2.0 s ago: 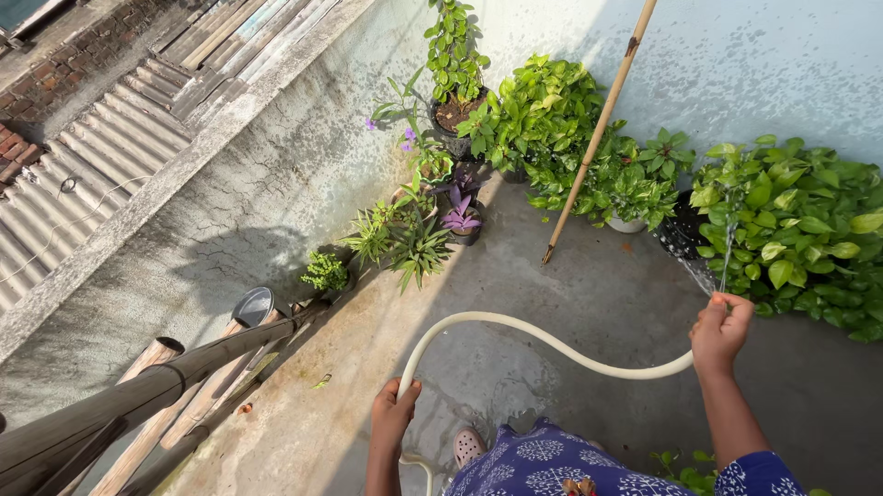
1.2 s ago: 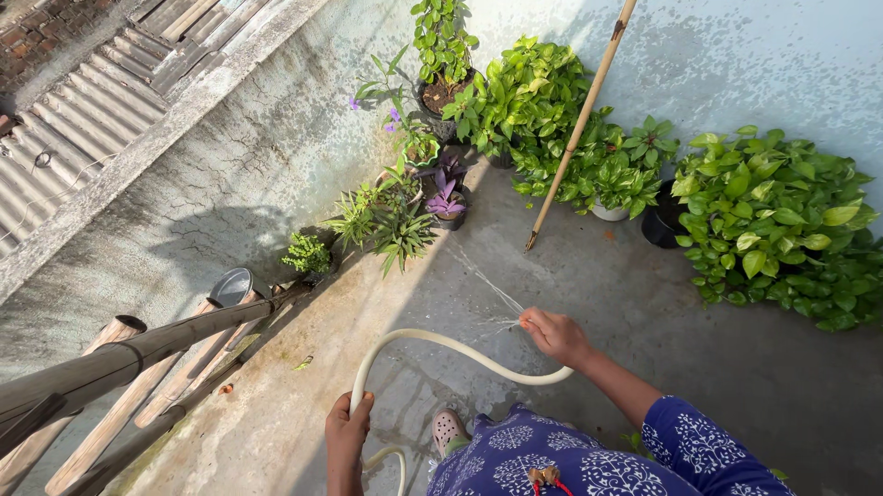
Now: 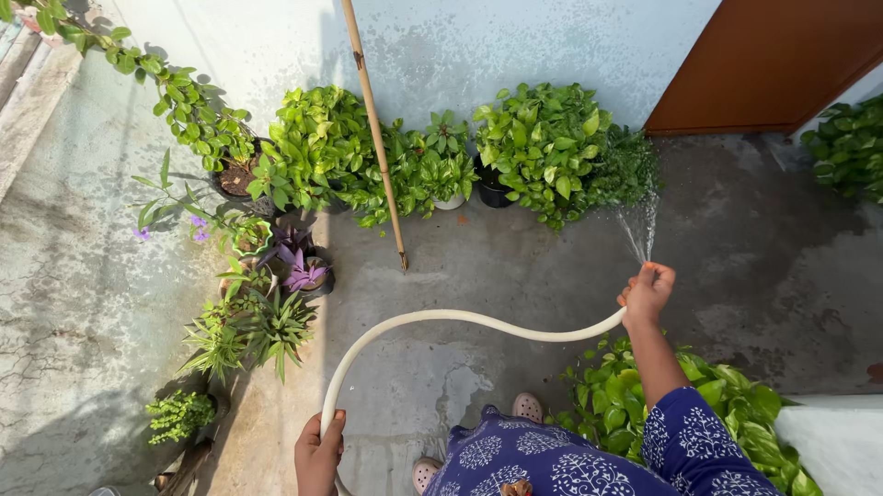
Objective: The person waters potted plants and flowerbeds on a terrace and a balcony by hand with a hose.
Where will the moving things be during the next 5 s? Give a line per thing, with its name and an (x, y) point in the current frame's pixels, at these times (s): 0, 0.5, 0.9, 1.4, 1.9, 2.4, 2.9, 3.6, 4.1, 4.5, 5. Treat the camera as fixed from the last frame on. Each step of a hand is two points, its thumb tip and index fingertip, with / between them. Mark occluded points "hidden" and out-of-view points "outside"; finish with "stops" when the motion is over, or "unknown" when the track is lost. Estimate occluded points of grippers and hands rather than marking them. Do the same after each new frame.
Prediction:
cream garden hose: (462, 316) (430, 343) (436, 343) (476, 330) (456, 345) (416, 365) (382, 386) (369, 408) (390, 406) (390, 385) (401, 421)
left hand: (342, 415)/(344, 419) (340, 414)/(341, 417) (331, 424)/(332, 427) (355, 406)/(356, 409) (347, 421)/(348, 424) (319, 480)/(323, 477) outside outside stops
right hand: (647, 265)/(647, 269) (524, 299)/(525, 294) (541, 281)/(543, 279) (652, 300)/(654, 302) (576, 278)/(580, 277) (495, 264)/(498, 260) (444, 279)/(444, 272) (428, 348)/(428, 342) (452, 309)/(454, 304) (486, 265)/(490, 263) (456, 334)/(458, 335)

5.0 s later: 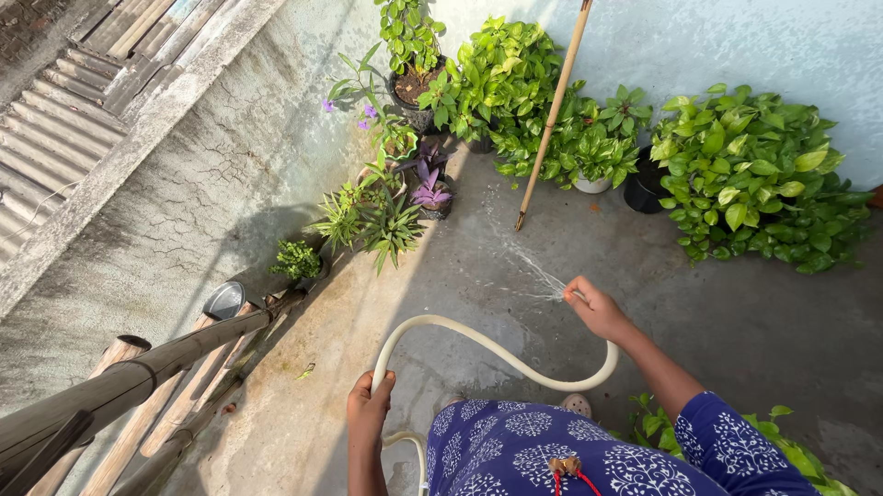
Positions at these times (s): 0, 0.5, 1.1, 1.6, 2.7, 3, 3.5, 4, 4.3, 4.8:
cream garden hose: (486, 343) (487, 318) (505, 291) (509, 299) (425, 343) (422, 344) (430, 346) (438, 320) (442, 320) (442, 332)
left hand: (391, 375)/(393, 376) (381, 367)/(384, 372) (391, 355)/(396, 360) (398, 354)/(401, 359) (358, 441)/(362, 440) (356, 453)/(362, 453) (363, 432)/(367, 432) (357, 425)/(360, 424) (359, 417)/(362, 416) (366, 399)/(370, 400)
right hand: (567, 296)/(568, 298) (599, 259)/(599, 259) (699, 250)/(699, 256) (659, 242)/(661, 243) (520, 240)/(522, 239) (503, 236)/(507, 235) (495, 264)/(494, 260) (534, 214)/(538, 212) (545, 219)/(549, 218) (511, 282)/(512, 277)

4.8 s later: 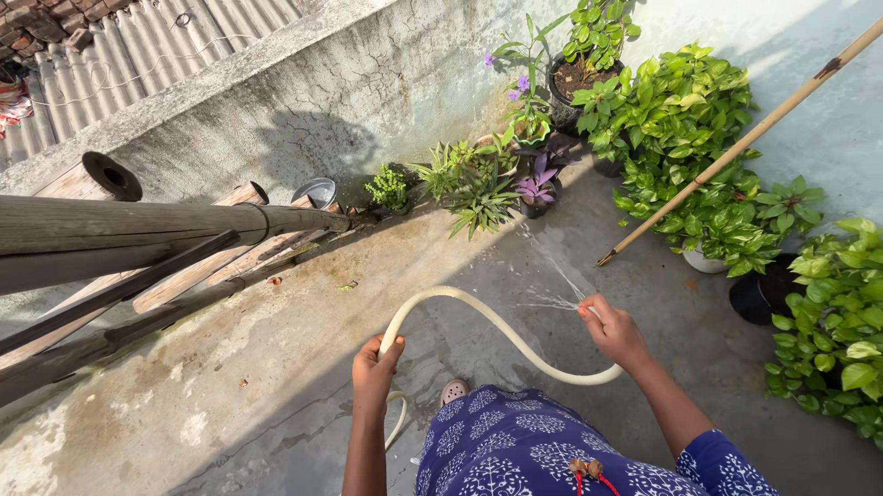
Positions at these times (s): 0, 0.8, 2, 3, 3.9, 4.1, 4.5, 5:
cream garden hose: (494, 320) (528, 316) (594, 318) (619, 330) (601, 326) (587, 324) (588, 324) (598, 330)
left hand: (400, 340)/(402, 342) (410, 326)/(412, 326) (449, 315)/(447, 317) (482, 296)/(480, 297) (473, 293)/(471, 297) (458, 297)/(457, 300) (459, 301)/(459, 302) (474, 300)/(472, 302)
right hand: (583, 311)/(585, 307) (671, 308)/(675, 310) (829, 356)/(833, 359) (807, 392)/(810, 391) (756, 370)/(760, 366) (742, 361)/(743, 359) (758, 370)/(759, 369) (772, 383)/(771, 382)

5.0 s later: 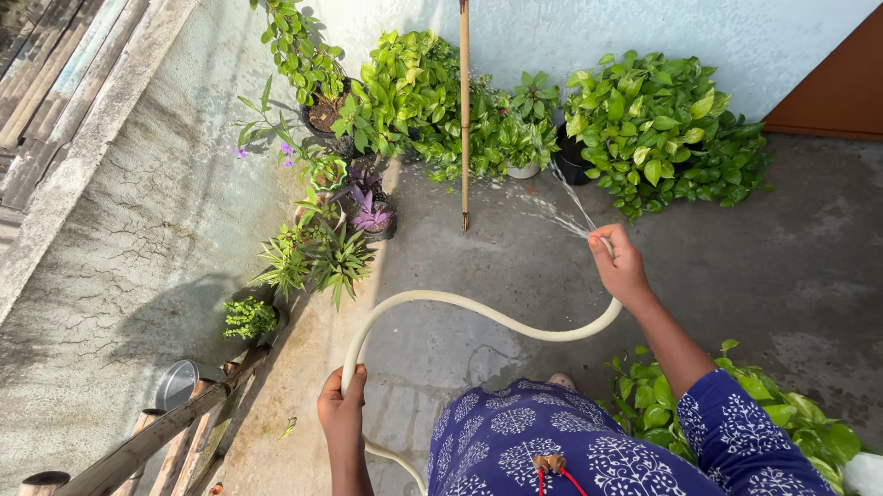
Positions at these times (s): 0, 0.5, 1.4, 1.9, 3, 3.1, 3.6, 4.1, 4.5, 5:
cream garden hose: (466, 304) (469, 304) (454, 296) (462, 303) (547, 294) (557, 291) (585, 285) (597, 282) (602, 278) (585, 283)
left hand: (362, 368)/(363, 369) (360, 365)/(363, 367) (349, 372)/(352, 375) (354, 373)/(357, 375) (425, 337)/(427, 338) (432, 332)/(434, 333) (453, 318)/(454, 321) (459, 306)/(454, 310) (459, 305)/(454, 307) (445, 310)/(443, 313)
right hand: (592, 240)/(593, 238) (617, 239)/(620, 242) (613, 236)/(613, 238) (611, 241)/(610, 245) (730, 280)/(730, 284) (749, 284)/(748, 287) (784, 288)/(779, 291) (832, 313)/(826, 318) (849, 310)/(842, 314) (829, 314)/(823, 320)

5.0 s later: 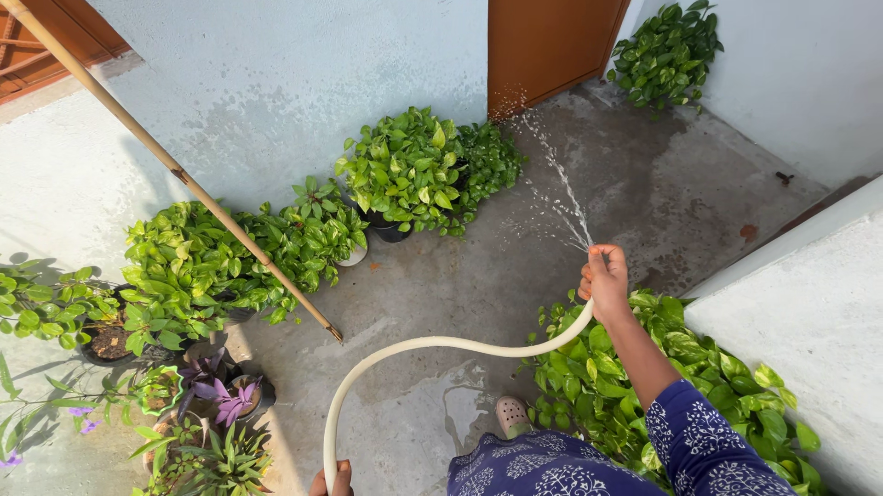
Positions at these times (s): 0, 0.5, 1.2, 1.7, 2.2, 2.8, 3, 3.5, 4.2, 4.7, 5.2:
cream garden hose: (439, 342) (427, 350) (400, 363) (399, 374) (385, 383) (387, 383) (388, 379) (387, 367) (379, 379) (337, 419) (310, 445)
left hand: (347, 457)/(347, 461) (331, 472)/(332, 475) outside outside outside outside outside outside outside outside outside
right hand: (593, 249)/(594, 254) (570, 254)/(571, 259) (532, 252)/(534, 255) (521, 257)/(525, 262) (507, 262)/(510, 264) (511, 261)/(515, 263) (511, 261)/(515, 263) (501, 247)/(504, 248) (454, 233)/(458, 235) (370, 253)/(373, 253) (348, 271)/(351, 269)

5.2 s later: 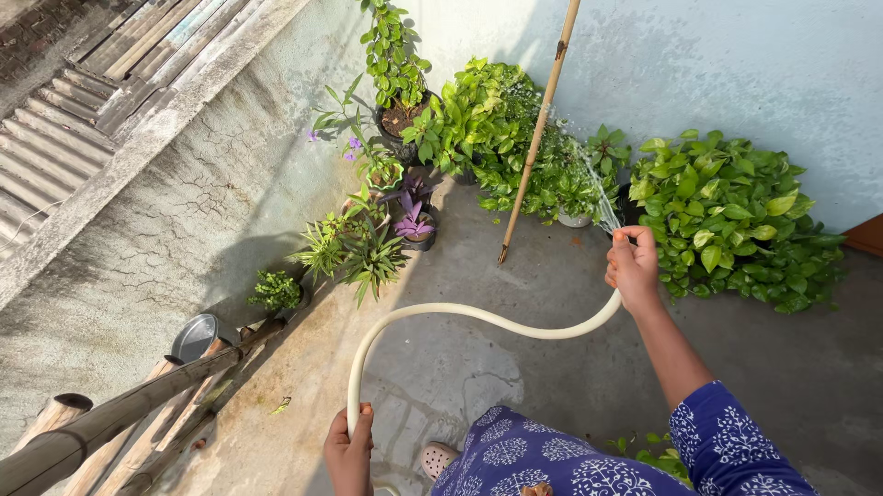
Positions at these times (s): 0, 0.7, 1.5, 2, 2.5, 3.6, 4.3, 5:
cream garden hose: (469, 311) (422, 311) (409, 306) (400, 309) (390, 310) (452, 308) (474, 306) (472, 310)
left hand: (367, 409)/(369, 410) (318, 411)/(321, 410) (305, 396)/(306, 399) (299, 397)/(300, 399) (290, 399)/(292, 401) (351, 396)/(352, 398) (368, 376)/(368, 378) (368, 385)/(369, 387)
right hand: (618, 235)/(619, 236) (570, 238)/(572, 240) (560, 246)/(562, 249) (550, 251)/(552, 254) (528, 248)/(530, 249) (593, 245)/(596, 249) (615, 259)/(616, 263) (613, 259)/(615, 262)

